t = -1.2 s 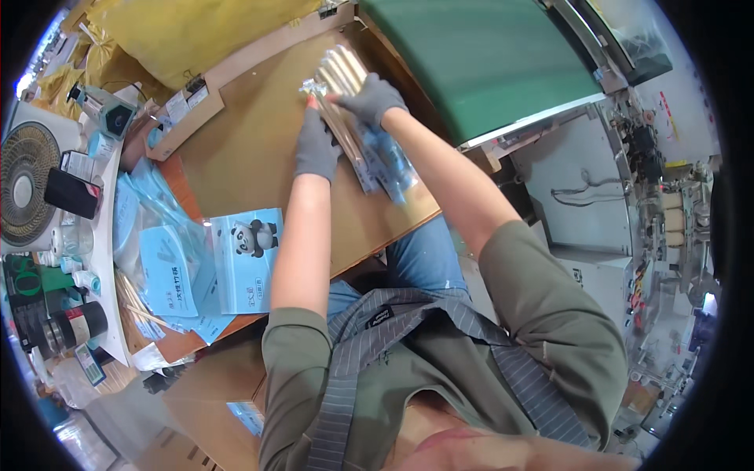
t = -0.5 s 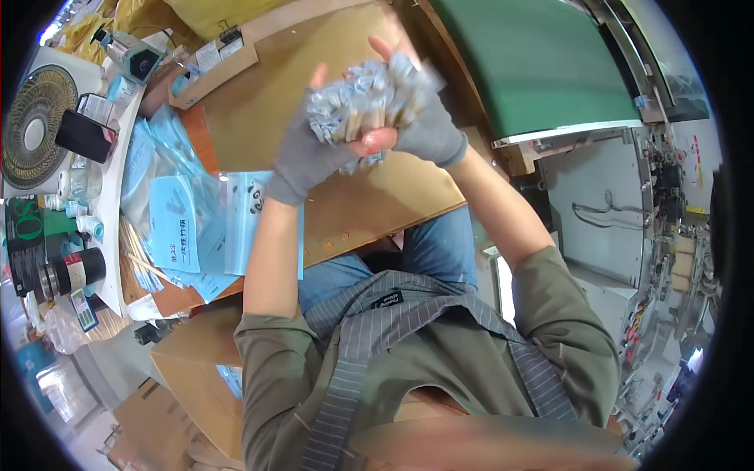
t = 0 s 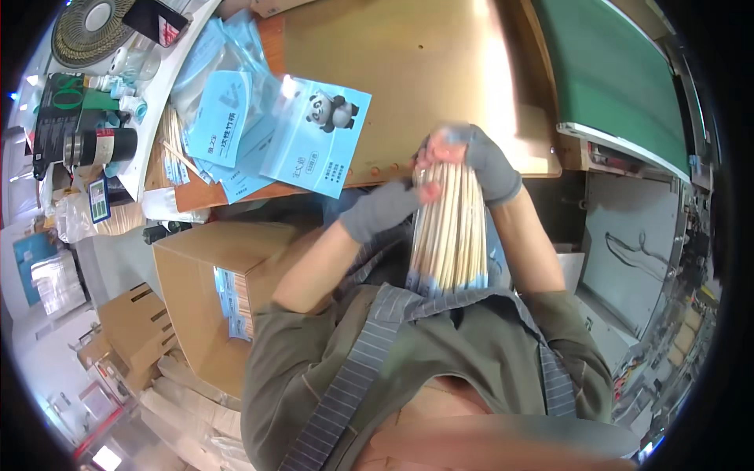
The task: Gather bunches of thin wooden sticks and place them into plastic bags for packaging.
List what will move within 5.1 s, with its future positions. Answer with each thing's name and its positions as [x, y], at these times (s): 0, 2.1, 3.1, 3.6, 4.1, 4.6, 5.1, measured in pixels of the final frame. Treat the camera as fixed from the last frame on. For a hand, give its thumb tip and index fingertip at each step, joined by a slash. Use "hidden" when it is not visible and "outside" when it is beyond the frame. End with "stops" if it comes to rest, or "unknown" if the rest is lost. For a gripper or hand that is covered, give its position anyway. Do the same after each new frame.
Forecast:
bunch of wrapped wooden chopsticks: [449, 218] [402, 245] [337, 164] [180, 312] [243, 291] hidden hidden
blue panda plastic bag: [278, 125] [368, 129] [364, 167] [188, 325] [240, 292] hidden hidden
left hand: [434, 186]/[442, 163] [365, 226]/[357, 221] [327, 136]/[361, 123] [177, 365]/[181, 344] [252, 264]/[246, 259] [354, 128]/[349, 109] [400, 63]/[381, 41]
right hand: [435, 150]/[418, 147] [400, 185]/[377, 178] [373, 145]/[370, 130] [282, 287]/[234, 196] [401, 209]/[386, 176] [424, 143]/[436, 122] [415, 140]/[429, 114]

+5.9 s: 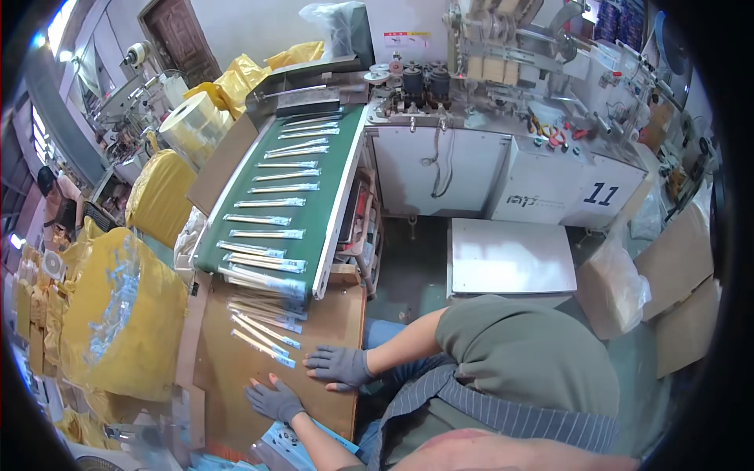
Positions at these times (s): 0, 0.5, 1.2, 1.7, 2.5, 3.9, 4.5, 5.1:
right hand: [331, 388]/[311, 372] [329, 390]/[310, 375] [324, 392]/[306, 376] [327, 391]/[307, 374] [333, 381]/[316, 369] [324, 360]/[315, 351] stops

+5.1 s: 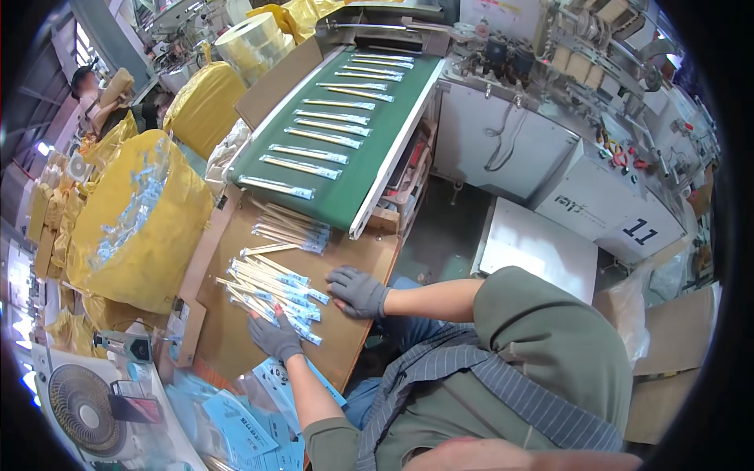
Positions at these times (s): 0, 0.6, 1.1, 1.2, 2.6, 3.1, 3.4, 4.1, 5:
bunch of wrapped wooden chopsticks: [273, 290] [273, 290] [273, 290] [273, 290] [268, 295] [398, 347] [398, 356] [393, 373] [402, 371]
blue panda plastic bag: [266, 393] [266, 393] [266, 393] [266, 393] [266, 393] [266, 393] [280, 400] [281, 404] [335, 386]
left hand: [276, 308]/[249, 312] [277, 311]/[250, 312] [280, 321]/[252, 321] [280, 321]/[253, 320] [281, 315]/[245, 295] [359, 352]/[347, 341] [340, 390]/[318, 388] [308, 393]/[311, 404] [402, 415]/[395, 409]
right hand: [339, 301]/[331, 289] [339, 305]/[324, 291] [382, 82]/[405, 58] [379, 86]/[397, 65] [268, 313]/[231, 259] [335, 338]/[336, 344] [336, 341]/[341, 346] [323, 375]/[308, 377] [402, 364]/[387, 362]

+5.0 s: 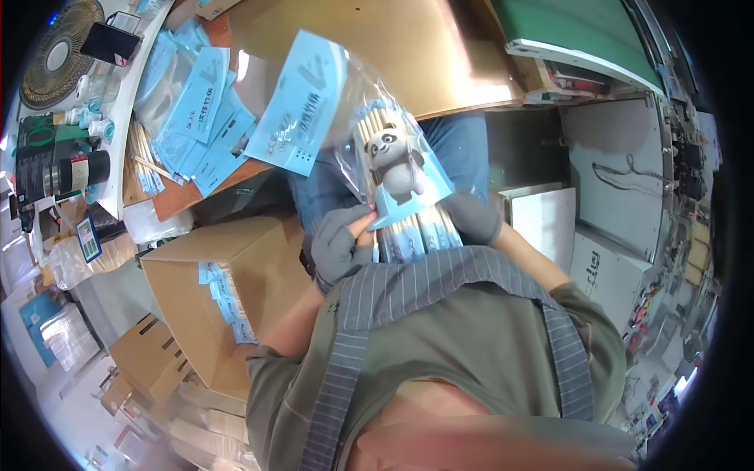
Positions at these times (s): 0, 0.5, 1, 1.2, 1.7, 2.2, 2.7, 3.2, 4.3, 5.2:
bunch of wrapped wooden chopsticks: [404, 188] [335, 13] [372, 73] [229, 162] [257, 340] hidden hidden hidden hidden hidden
blue panda plastic bag: [359, 130] [342, 15] [344, 145] [239, 213] [254, 343] hidden hidden hidden hidden hidden
blue panda plastic bag: hidden [264, 106] [264, 106] [264, 106] [264, 106] [264, 106] [245, 92] [287, 78] [270, 50] [272, 46]
left hand: [369, 228]/[372, 216] outside [330, 116]/[340, 84] [179, 245]/[202, 204] [261, 359]/[264, 365] [329, 160]/[304, 124] [258, 109]/[245, 122] [292, 97]/[281, 97] [228, 117]/[219, 106] [414, 41]/[381, 20]
right hand: [429, 182]/[408, 166] outside [295, 177]/[269, 178] [266, 341]/[190, 345] [261, 175]/[202, 122] [403, 93]/[409, 71] [406, 98]/[416, 72] [317, 111]/[317, 105] [250, 90]/[255, 71] [451, 27]/[472, 1]

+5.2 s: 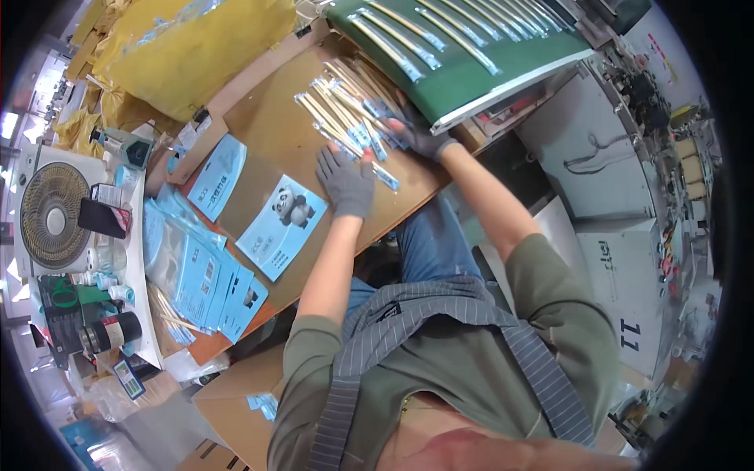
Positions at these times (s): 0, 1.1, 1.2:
bunch of wrapped wooden chopsticks: [351, 118] [329, 128] [329, 128]
left hand: [364, 153]/[331, 142] [314, 142]/[286, 133] [314, 143]/[286, 133]
right hand: [391, 126]/[400, 90] [374, 221]/[365, 209] [376, 221]/[365, 208]

